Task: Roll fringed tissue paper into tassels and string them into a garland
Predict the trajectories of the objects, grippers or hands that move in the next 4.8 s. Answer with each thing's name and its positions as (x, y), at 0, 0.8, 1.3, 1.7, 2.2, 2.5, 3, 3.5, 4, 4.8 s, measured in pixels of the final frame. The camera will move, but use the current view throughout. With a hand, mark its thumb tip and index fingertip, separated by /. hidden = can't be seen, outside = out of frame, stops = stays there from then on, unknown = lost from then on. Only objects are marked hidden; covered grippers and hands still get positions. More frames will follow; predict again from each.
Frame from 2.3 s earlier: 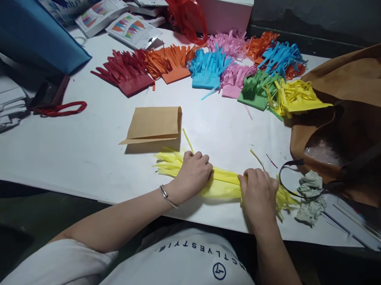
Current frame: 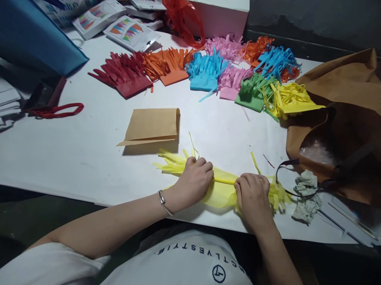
yellow fringed tissue paper tassel: (224, 180) (222, 177) (259, 168) (355, 189) (336, 239) (306, 244) (307, 229) (308, 219) (297, 202) (320, 221)
left hand: (208, 177)/(209, 180) (216, 176)/(213, 179) (218, 190)/(228, 187) (212, 181)/(218, 167) (340, 249)/(313, 233) (355, 253)/(306, 228) (342, 219)/(308, 215) (321, 193)/(323, 199) (317, 156)/(309, 160) (340, 195)/(320, 190)
right hand: (238, 184)/(236, 186) (229, 182)/(224, 185) (272, 171)/(265, 168) outside (336, 237)/(331, 230) (325, 223)/(333, 230) (315, 214)/(325, 213) (309, 197)/(312, 186) (321, 197)/(304, 195) (334, 212)/(318, 207)

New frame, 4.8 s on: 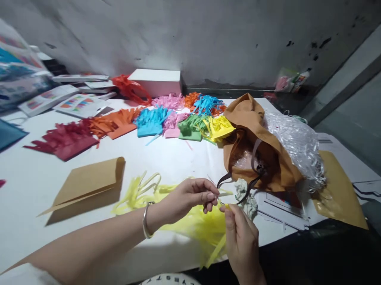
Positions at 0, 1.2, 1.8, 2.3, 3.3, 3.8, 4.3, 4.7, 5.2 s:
yellow fringed tissue paper tassel: (215, 226) (183, 253) (185, 258) (183, 254) (172, 250) (171, 245) (171, 239) (111, 226) (72, 196)
yellow fringed tissue paper tassel: (179, 217) (179, 217) (179, 217) (179, 217) (179, 217) (179, 217) (179, 217) (179, 217) (178, 208)
left hand: (216, 198)/(217, 198) (154, 245)/(158, 252) (158, 246)/(159, 247) (151, 244)/(157, 244) (131, 238)/(137, 239) (114, 224)/(130, 219) (78, 197)/(90, 190) (62, 213)/(81, 189) (150, 248)/(162, 222)
right hand: (230, 213)/(222, 212) (158, 255)/(162, 281) (164, 255)/(159, 262) (163, 250)/(159, 256) (146, 242)/(141, 246) (142, 241)/(145, 240) (147, 227)/(154, 225) (128, 225)/(135, 205) (162, 245)/(159, 230)

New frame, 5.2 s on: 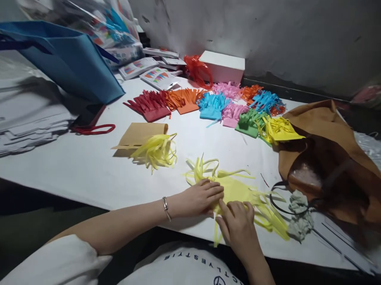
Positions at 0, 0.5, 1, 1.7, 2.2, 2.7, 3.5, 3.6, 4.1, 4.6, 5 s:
yellow fringed tissue paper tassel: (232, 191) (232, 198) (228, 197) (225, 193) (226, 192) (221, 197) (221, 197) (218, 196) (223, 195) (222, 194) (220, 192)
left hand: (215, 214)/(225, 198) (216, 200)/(223, 199) (217, 192)/(212, 198) (215, 184)/(212, 189) (216, 183)/(212, 188) (215, 195)/(218, 199) (211, 189)/(207, 194) (211, 189)/(206, 194) (214, 196)/(214, 200) stops
right hand: (222, 215)/(220, 203) (257, 229)/(253, 210) (241, 201)/(240, 206) (238, 207)/(231, 204) (248, 212)/(240, 199) (229, 206)/(224, 198) (233, 199)/(230, 196) (227, 204)/(222, 200) (228, 203)/(226, 204) stops

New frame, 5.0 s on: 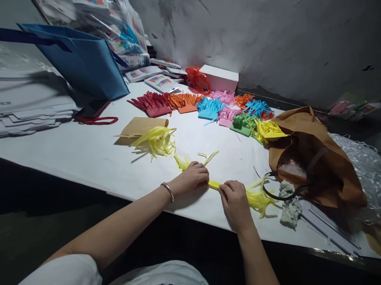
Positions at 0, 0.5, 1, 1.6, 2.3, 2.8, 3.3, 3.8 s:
left hand: (208, 182)/(207, 185) (209, 181)/(208, 186) (207, 182)/(207, 187) (205, 181)/(204, 187) (207, 180)/(206, 185) (209, 184)/(208, 188) (209, 185)/(208, 190) (211, 189)/(208, 193)
right hand: (221, 189)/(218, 190) (221, 189)/(218, 190) (221, 188)/(219, 189) (223, 189)/(220, 191) (227, 184)/(227, 189) (219, 188)/(214, 190) (226, 194)/(223, 195) (221, 195)/(217, 193)

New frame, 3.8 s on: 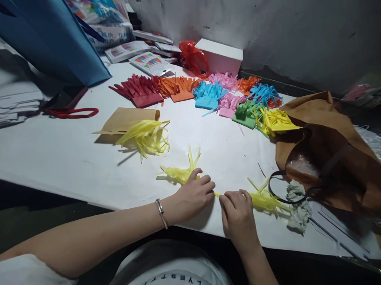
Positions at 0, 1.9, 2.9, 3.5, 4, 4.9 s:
yellow fringed tissue paper tassel: (217, 195) (244, 202) (227, 232) (228, 240) (225, 238) (225, 236)
left hand: (211, 192)/(208, 196) (301, 156)/(297, 155) (231, 215)/(224, 219) (228, 221)/(224, 229) (226, 218)/(225, 227) (231, 223)/(230, 225)
right hand: (223, 200)/(218, 197) (278, 207)/(265, 209) (235, 227)/(228, 235) (233, 234)/(228, 246) (233, 229)/(229, 230) (233, 229)/(230, 231)

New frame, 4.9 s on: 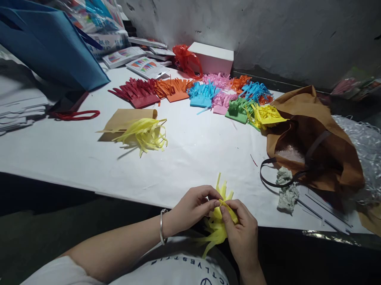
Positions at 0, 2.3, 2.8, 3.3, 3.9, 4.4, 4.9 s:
yellow fringed tissue paper tassel: (219, 219) hidden (155, 131) stops
green fringed tissue paper stack: (238, 110) (238, 110) (240, 109) (246, 97) (222, 181) (214, 185) (214, 184)
right hand: (223, 208)/(222, 210) (213, 183)/(215, 172) unknown

